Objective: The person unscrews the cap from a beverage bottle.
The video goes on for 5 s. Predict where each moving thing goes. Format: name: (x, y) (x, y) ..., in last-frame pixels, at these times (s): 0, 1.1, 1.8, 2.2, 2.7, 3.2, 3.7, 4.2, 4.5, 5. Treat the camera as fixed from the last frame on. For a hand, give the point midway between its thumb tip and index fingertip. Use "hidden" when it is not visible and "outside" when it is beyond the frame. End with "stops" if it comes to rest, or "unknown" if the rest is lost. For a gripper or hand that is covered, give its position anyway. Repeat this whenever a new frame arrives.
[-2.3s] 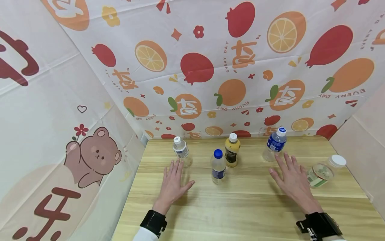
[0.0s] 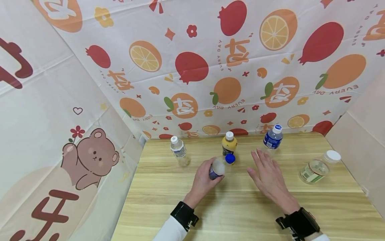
blue bottle cap: (230, 159) (239, 164) (238, 165) (239, 165) (237, 166) stops
left hand: (219, 170) (222, 173) (221, 176) (222, 177) (223, 179) (222, 179) (219, 177) stops
right hand: (250, 161) (236, 165) (234, 167) (234, 168) (235, 171) (233, 170) (237, 162) (234, 166) stops

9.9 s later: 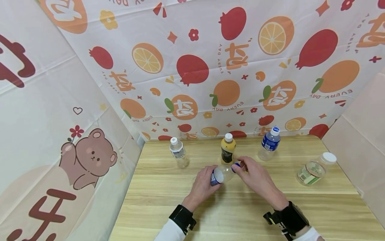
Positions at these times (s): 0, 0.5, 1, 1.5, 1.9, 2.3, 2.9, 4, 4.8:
clear plastic bottle with blue label: (219, 175) (218, 175) (217, 175) (213, 176) (210, 177) (209, 178) (208, 175) (203, 150) (204, 145)
blue bottle cap: (236, 167) (236, 167) (240, 166) (245, 175) (246, 181) (246, 184) stops
right hand: (234, 165) (234, 168) (238, 168) (243, 178) (245, 183) (245, 188) (245, 189) (254, 184) (255, 184)

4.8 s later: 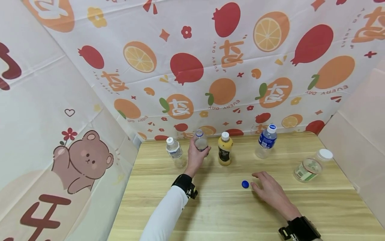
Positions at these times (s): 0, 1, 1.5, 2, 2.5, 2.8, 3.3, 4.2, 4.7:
yellow bottle with black label and white cap: (224, 149) (224, 149) (224, 149) (224, 149) (224, 149) (224, 149) (224, 149) (229, 157) (230, 161)
left hand: (202, 142) (200, 150) (198, 166) (196, 174) (195, 175) (194, 177) (194, 177) (206, 171) (223, 167)
right hand: (253, 182) (251, 174) (241, 162) (234, 151) (228, 142) (226, 142) (224, 141) (234, 150) (238, 154)

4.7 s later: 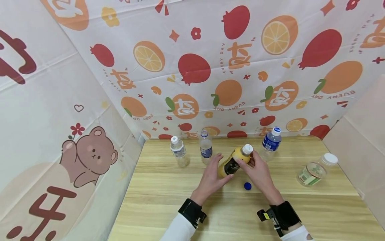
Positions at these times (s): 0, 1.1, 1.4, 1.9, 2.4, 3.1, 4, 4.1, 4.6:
yellow bottle with black label and white cap: (234, 162) (234, 162) (232, 163) (228, 167) (226, 170) stops
left hand: (227, 167) (232, 166) (228, 168) (223, 171) (221, 174) (222, 177) (222, 176) (223, 176) (226, 176)
right hand: (243, 155) (240, 158) (242, 157) (243, 155) (240, 160) (240, 165) (240, 164) (240, 164) (241, 161)

